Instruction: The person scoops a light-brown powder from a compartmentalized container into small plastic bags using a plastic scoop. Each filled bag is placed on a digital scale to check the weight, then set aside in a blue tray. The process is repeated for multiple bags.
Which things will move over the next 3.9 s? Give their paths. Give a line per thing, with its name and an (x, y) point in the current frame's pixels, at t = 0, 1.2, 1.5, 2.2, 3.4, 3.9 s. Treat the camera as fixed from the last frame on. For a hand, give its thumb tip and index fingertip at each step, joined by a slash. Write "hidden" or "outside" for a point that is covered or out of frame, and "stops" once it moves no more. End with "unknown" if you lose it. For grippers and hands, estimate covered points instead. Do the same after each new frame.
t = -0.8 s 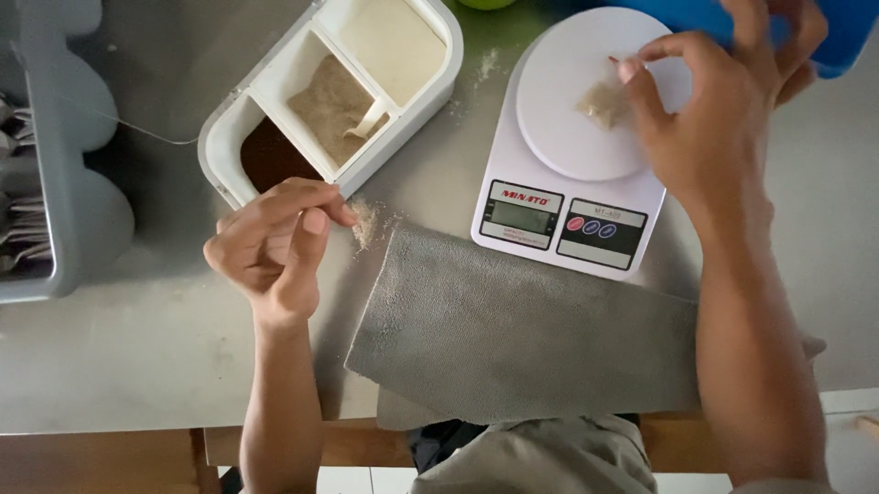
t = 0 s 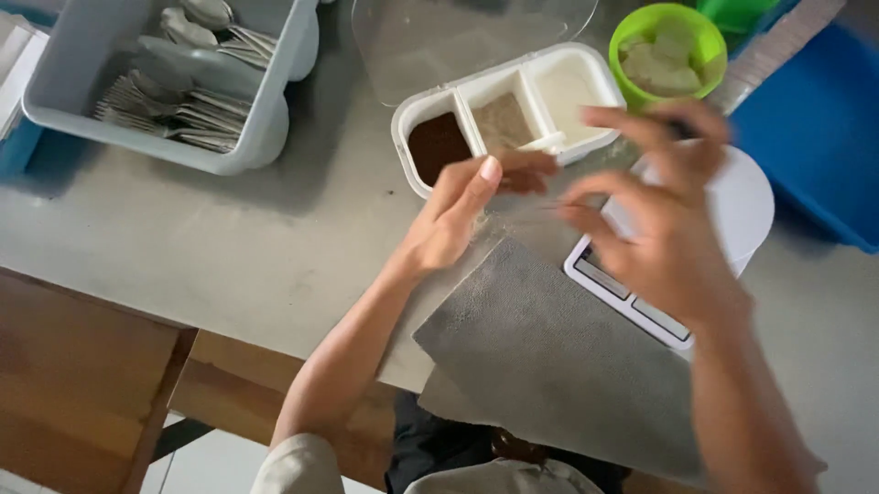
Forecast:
small clear plastic bag of powder: hidden (445, 159) (446, 149) (480, 194) (492, 213) (490, 212)
small white plastic scoop: (538, 144) (533, 157) (536, 144) (563, 135) (526, 180) (524, 178)
left hand: (497, 162)/(552, 166) (422, 140)/(469, 111) (421, 137)/(461, 113) (472, 155)/(514, 157) (493, 175)/(534, 179) (491, 174)/(532, 180)
right hand: (554, 207)/(576, 194) (540, 147)/(543, 143) (567, 130)/(567, 130) (605, 98)/(602, 93) (553, 140)/(546, 132) (553, 139)/(549, 134)

